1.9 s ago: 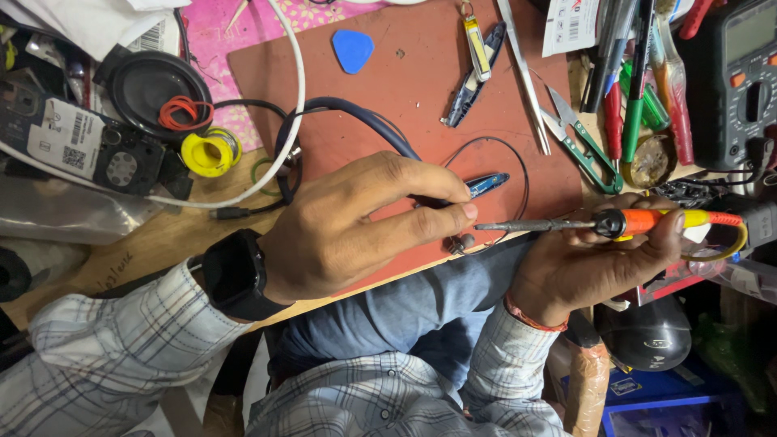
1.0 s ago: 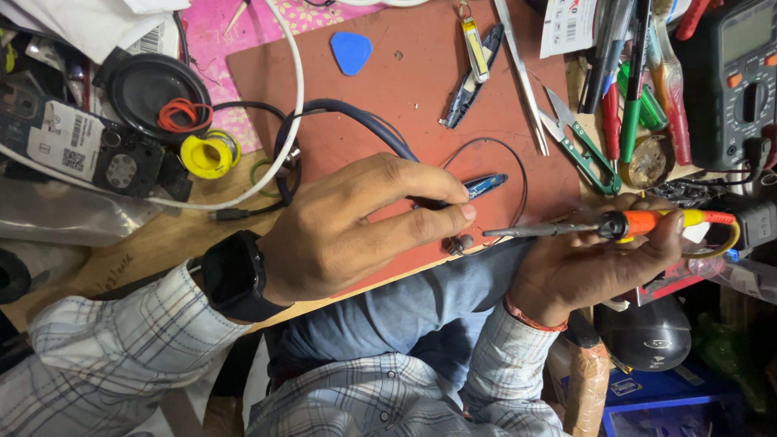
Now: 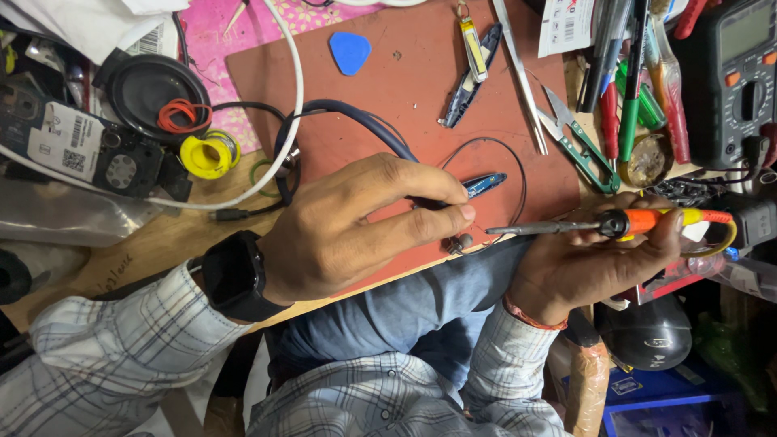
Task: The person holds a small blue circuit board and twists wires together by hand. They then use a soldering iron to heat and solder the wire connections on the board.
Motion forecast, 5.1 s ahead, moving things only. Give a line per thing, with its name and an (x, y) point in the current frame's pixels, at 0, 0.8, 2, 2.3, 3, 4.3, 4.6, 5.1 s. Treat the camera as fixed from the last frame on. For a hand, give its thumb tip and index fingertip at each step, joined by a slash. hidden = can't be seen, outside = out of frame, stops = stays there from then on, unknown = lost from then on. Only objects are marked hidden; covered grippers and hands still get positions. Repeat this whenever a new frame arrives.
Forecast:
soldering iron with orange and yellow handle: (614, 223) (610, 221) (610, 220) (610, 220) (611, 221) (656, 267) (654, 246) (610, 233)
left hand: (442, 242)/(469, 211) (450, 249)/(470, 215) (452, 252)/(472, 216) (451, 250)/(471, 215) (453, 253)/(471, 216) (447, 231)/(456, 212) (453, 239)/(456, 218) (455, 253)/(457, 228)
right hand: (681, 222)/(658, 202) (679, 219)/(661, 197) (679, 220)/(658, 202) (682, 220)/(660, 201) (679, 220)/(656, 202) (668, 298)/(686, 270) (629, 310)/(646, 274) (530, 257)/(558, 252)

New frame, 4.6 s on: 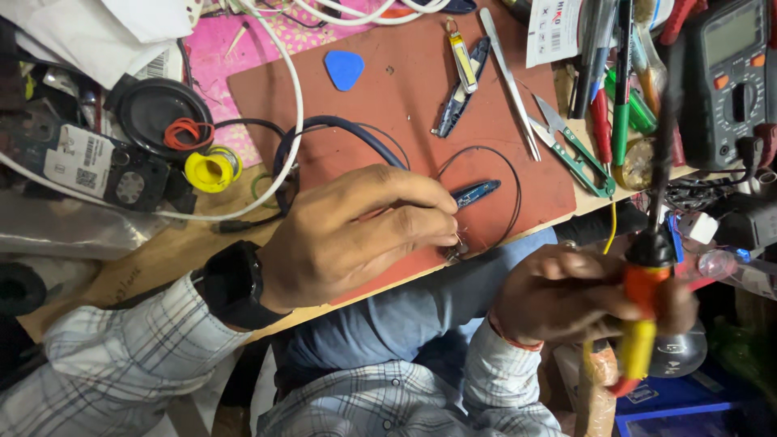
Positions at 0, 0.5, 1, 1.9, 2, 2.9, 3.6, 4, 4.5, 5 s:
soldering iron with orange and yellow handle: (651, 249) (598, 236) (597, 244) (598, 244) (598, 244) (601, 231) (594, 229) (592, 229) (612, 242) (656, 272)
left hand: (445, 245)/(447, 224) (447, 259)/(447, 234) (445, 256)/(449, 236) (443, 258)/(448, 235) (442, 256)/(448, 235) (448, 255)/(443, 237) (448, 259)/(443, 238) (449, 258)/(448, 236) (444, 255)/(466, 229) (450, 243)/(451, 221)
right hand: (629, 313)/(644, 277) (522, 261)/(549, 256) (522, 265)/(550, 268) (526, 267)/(550, 275) (530, 264)/(563, 269) (496, 239)/(557, 250) (474, 249)/(544, 260) (470, 247)/(548, 257) (491, 258)/(564, 271) (682, 349)/(668, 274)

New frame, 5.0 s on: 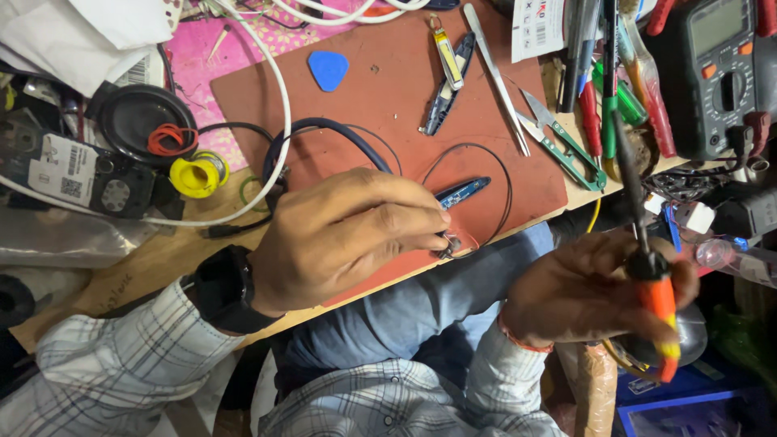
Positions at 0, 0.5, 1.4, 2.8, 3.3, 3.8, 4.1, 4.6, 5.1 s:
soldering iron with orange and yellow handle: (648, 265) (584, 250) (576, 238) stops
right hand: (676, 340)/(660, 266) (633, 256)/(592, 253) (624, 234)/(589, 231) stops

